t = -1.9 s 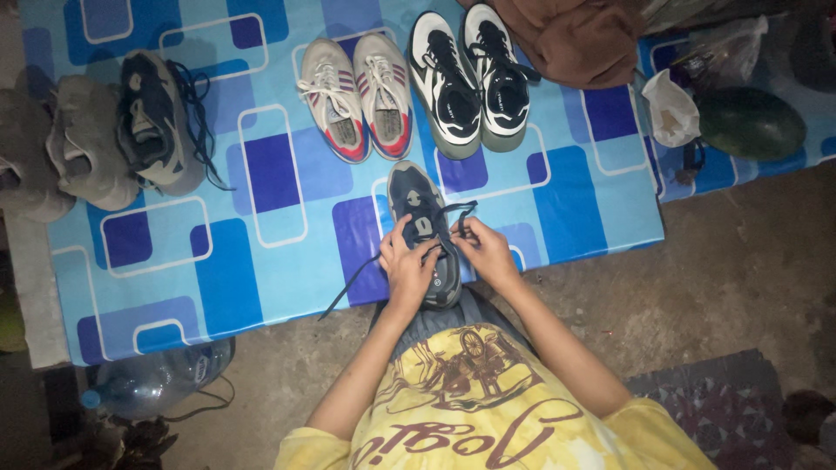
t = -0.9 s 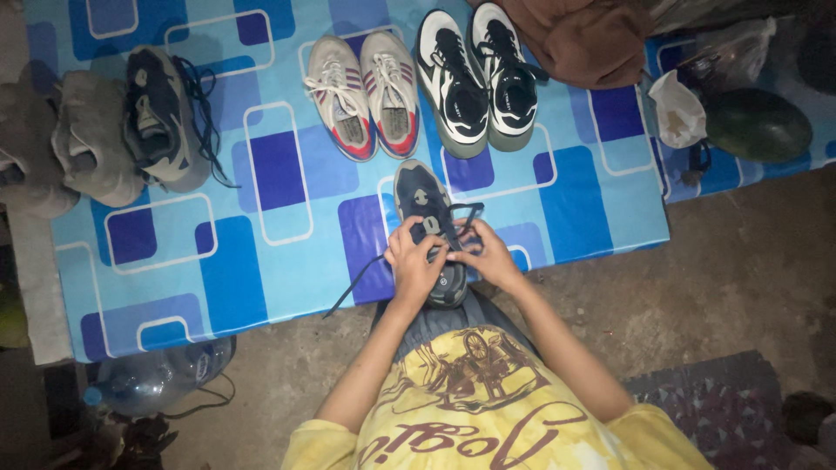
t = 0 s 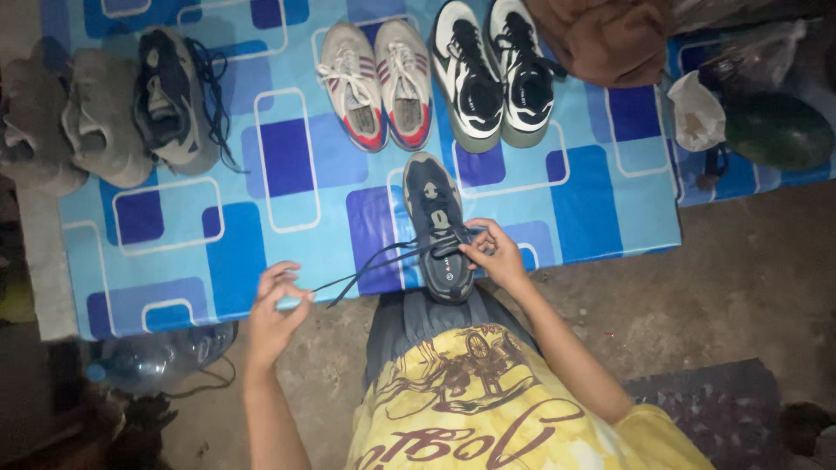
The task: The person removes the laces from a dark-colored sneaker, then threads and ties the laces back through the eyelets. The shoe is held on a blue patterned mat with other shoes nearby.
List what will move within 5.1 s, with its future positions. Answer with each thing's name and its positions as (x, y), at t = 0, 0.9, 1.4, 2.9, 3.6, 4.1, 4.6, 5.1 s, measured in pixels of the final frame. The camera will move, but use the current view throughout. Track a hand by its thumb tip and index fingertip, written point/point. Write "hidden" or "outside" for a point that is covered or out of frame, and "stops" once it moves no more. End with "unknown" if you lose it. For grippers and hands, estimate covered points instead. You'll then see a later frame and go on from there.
dark shoelace: (389, 252) (371, 254) (445, 245) (436, 239) (440, 250) (434, 251) (404, 236) (412, 225)
left hand: (313, 299)/(305, 298) (444, 258)/(447, 227) (439, 264)/(451, 224) (391, 264)/(392, 258) (436, 259)/(443, 255) (426, 288)/(438, 286) (384, 250)/(394, 243) (406, 253)/(403, 246)
right hand: (461, 249)/(466, 225) (450, 249)/(449, 241) (471, 269)/(466, 266) (519, 290)/(508, 300) (438, 301)/(433, 283) (428, 301)/(427, 292) (422, 299)/(410, 306) (436, 225)/(426, 224)

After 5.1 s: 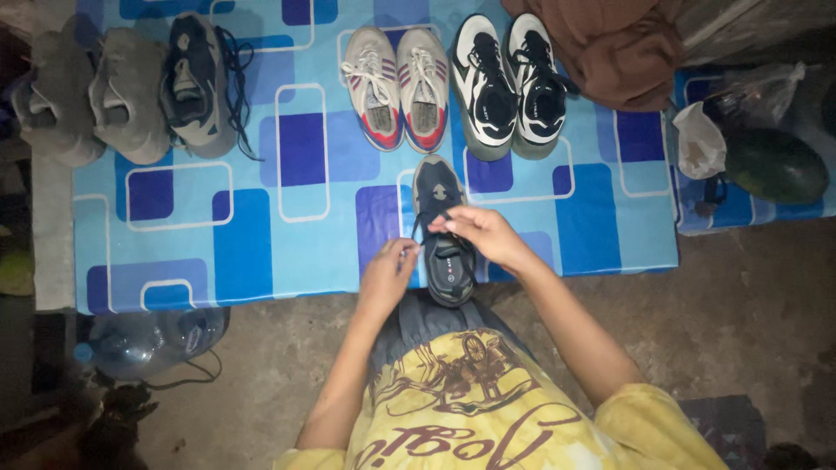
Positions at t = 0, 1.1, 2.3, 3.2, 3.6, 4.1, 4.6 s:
dark shoelace: (425, 225) (438, 232) (437, 235) (447, 246) (461, 255) (446, 251) (460, 273)
left hand: (416, 252)/(414, 245) (437, 256)/(435, 247) (438, 257)/(435, 245) (434, 256)/(428, 234) (434, 258)/(424, 236) (431, 255)/(418, 238) (435, 260)/(439, 245)
right hand: (449, 225)/(438, 224) (447, 235)/(440, 227) (439, 238)/(429, 227) (474, 278)/(475, 284) (520, 295)/(514, 269) (445, 289)/(452, 284) (490, 329)/(493, 323)

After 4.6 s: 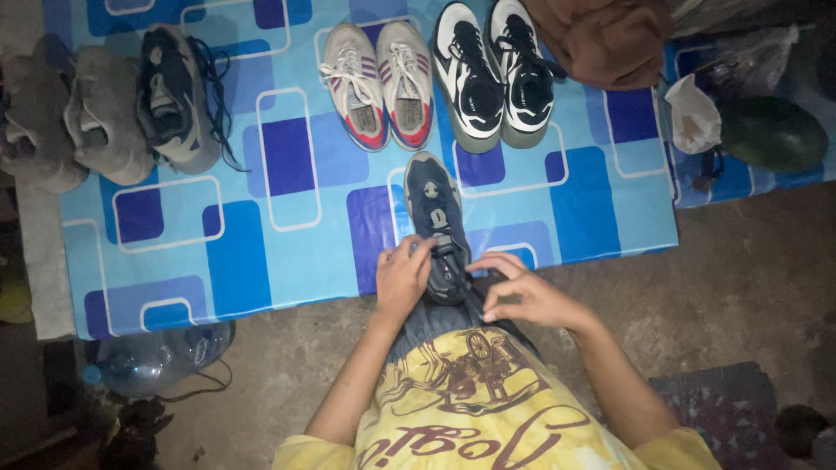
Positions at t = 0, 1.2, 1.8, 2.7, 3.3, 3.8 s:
dark shoelace: (456, 270) (442, 246) (441, 245) (438, 242) (440, 245) (444, 250)
left hand: (430, 258)/(433, 242) (436, 254)/(423, 242) (432, 241)/(425, 240) (427, 238)/(422, 232) (429, 245)/(422, 240) (434, 267)/(427, 265)
right hand: (489, 325)/(492, 319) (457, 264)/(462, 260) (456, 267)/(460, 260) (457, 266)/(461, 262) (461, 263)/(460, 259) (461, 266)/(466, 263)

